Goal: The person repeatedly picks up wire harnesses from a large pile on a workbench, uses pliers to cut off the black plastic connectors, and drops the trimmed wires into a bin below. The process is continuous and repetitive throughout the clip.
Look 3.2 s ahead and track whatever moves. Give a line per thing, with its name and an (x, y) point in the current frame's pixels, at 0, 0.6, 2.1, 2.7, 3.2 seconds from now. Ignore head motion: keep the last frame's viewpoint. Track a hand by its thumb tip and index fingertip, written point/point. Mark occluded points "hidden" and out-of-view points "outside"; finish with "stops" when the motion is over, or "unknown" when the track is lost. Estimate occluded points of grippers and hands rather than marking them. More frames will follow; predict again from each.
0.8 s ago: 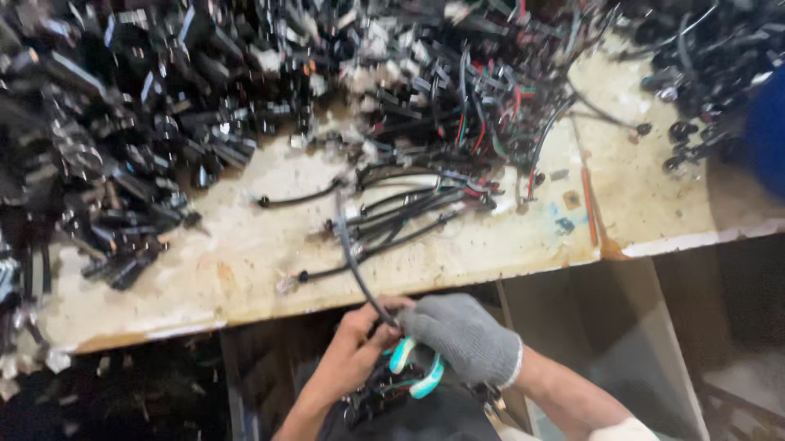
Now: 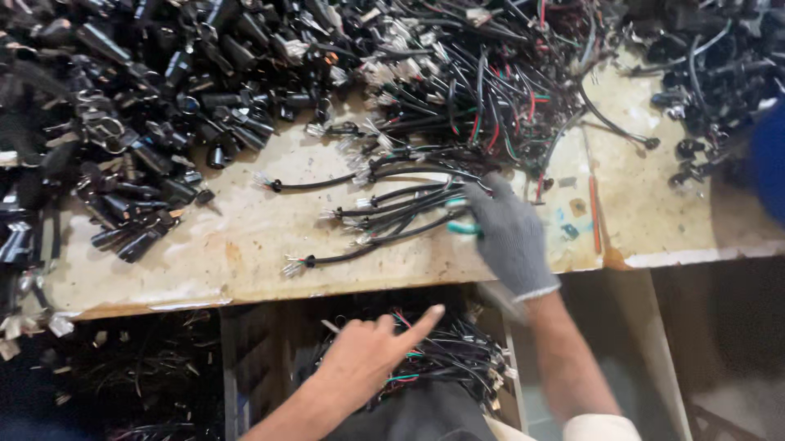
teal-handled pliers: (464, 217) (463, 225) (415, 267) (431, 261) (411, 271)
black cylindrical connector housing: hidden (141, 211) (331, 286) (330, 267) (334, 270)
left hand: (386, 353)/(420, 304) (176, 196)/(115, 174) (370, 264)/(350, 255) (340, 251)/(335, 243) (340, 263)/(340, 240)
right hand: (474, 220)/(471, 198) (461, 222)/(470, 203) (429, 273)/(428, 250) (440, 261)/(450, 241) (431, 269)/(434, 260)

